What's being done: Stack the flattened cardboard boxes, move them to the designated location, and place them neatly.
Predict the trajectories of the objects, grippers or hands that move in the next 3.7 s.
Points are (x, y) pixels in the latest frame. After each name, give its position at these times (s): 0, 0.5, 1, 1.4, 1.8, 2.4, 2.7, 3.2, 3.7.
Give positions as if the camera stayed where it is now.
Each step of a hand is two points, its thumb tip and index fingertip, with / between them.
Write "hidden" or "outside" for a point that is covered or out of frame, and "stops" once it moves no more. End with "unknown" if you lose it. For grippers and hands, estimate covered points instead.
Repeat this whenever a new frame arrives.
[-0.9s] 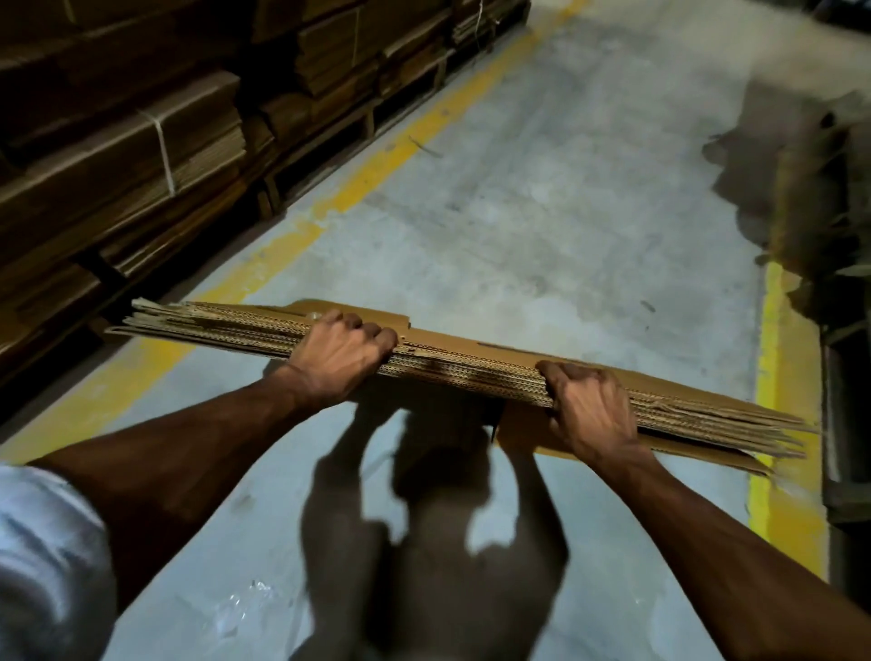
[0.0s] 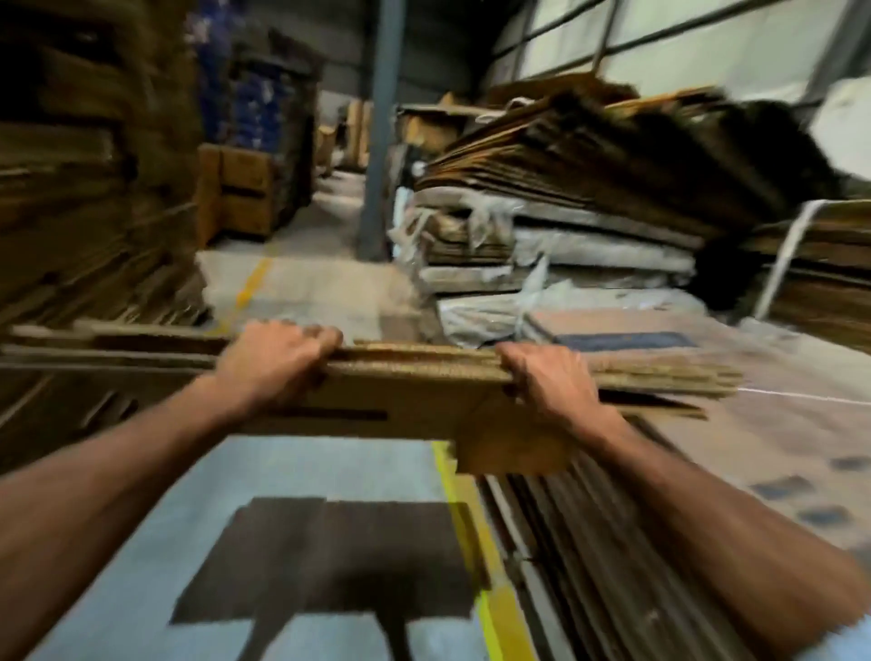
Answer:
stack of flattened yellow-brown cardboard boxes: (408, 388) (696, 119) (730, 234) (767, 268) (758, 322) (729, 352) (726, 372) (727, 375) (727, 366)
left hand: (334, 356)/(342, 329) (587, 105)/(597, 70) (671, 198)/(691, 167) (692, 264)/(720, 238) (653, 334)/(687, 316) (603, 372)/(641, 356) (622, 380)/(671, 358) (631, 378)/(673, 357) (657, 381)/(667, 360)
right hand: (525, 381)/(511, 343) outside (862, 224)/(870, 182) (849, 302)/(862, 269) (806, 387)/(824, 368) (726, 433)/(750, 411) (720, 452)/(753, 423) (720, 472)/(760, 439) (713, 423)/(753, 426)

